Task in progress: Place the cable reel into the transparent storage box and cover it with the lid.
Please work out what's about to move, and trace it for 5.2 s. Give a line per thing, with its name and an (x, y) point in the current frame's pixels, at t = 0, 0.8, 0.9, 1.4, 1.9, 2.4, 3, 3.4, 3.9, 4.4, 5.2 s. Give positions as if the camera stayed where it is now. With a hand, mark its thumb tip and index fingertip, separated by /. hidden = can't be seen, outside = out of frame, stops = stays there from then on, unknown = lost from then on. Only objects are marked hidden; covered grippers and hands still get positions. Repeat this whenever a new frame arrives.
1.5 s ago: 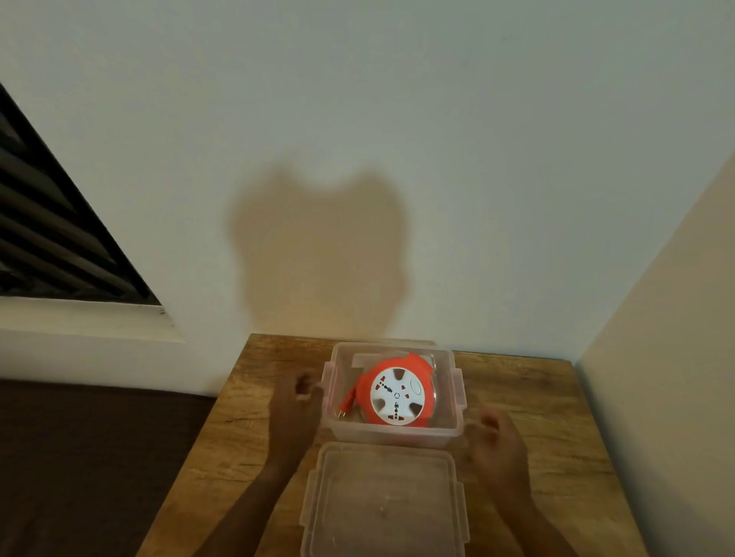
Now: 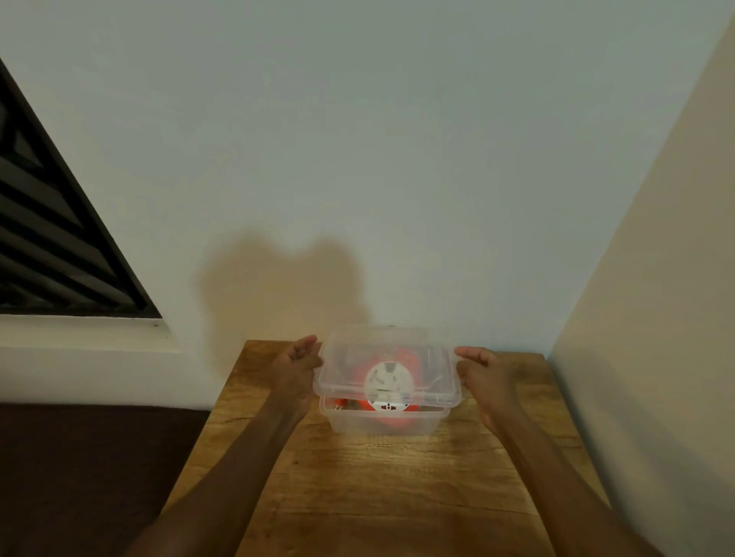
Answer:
transparent storage box with red latches: (387, 396) (387, 396) (387, 396) (386, 397) (384, 411) (383, 412) (383, 414) (382, 413) (384, 413) (411, 408) (507, 372)
clear plastic lid: (388, 365) (384, 378) (385, 378) (384, 382) (381, 399) (381, 399) (382, 399) (382, 401) (382, 400) (411, 395) (515, 356)
left hand: (323, 351)/(318, 340) (329, 385)/(332, 359) (329, 386)/(332, 365) (332, 390)/(330, 368) (327, 405)/(326, 379) (320, 398)/(331, 411) (322, 403)/(332, 408) (318, 400)/(321, 395) (323, 403)/(324, 394) (341, 386)/(347, 404) (464, 354)/(461, 349)
right hand: (457, 366)/(456, 351) (439, 383)/(441, 364) (438, 381)/(440, 364) (440, 393)/(446, 373) (441, 413)/(448, 391) (445, 408)/(436, 417) (440, 406)/(444, 395) (442, 404)/(451, 389) (440, 404)/(448, 390) (476, 403)/(476, 385) (579, 362)/(572, 349)

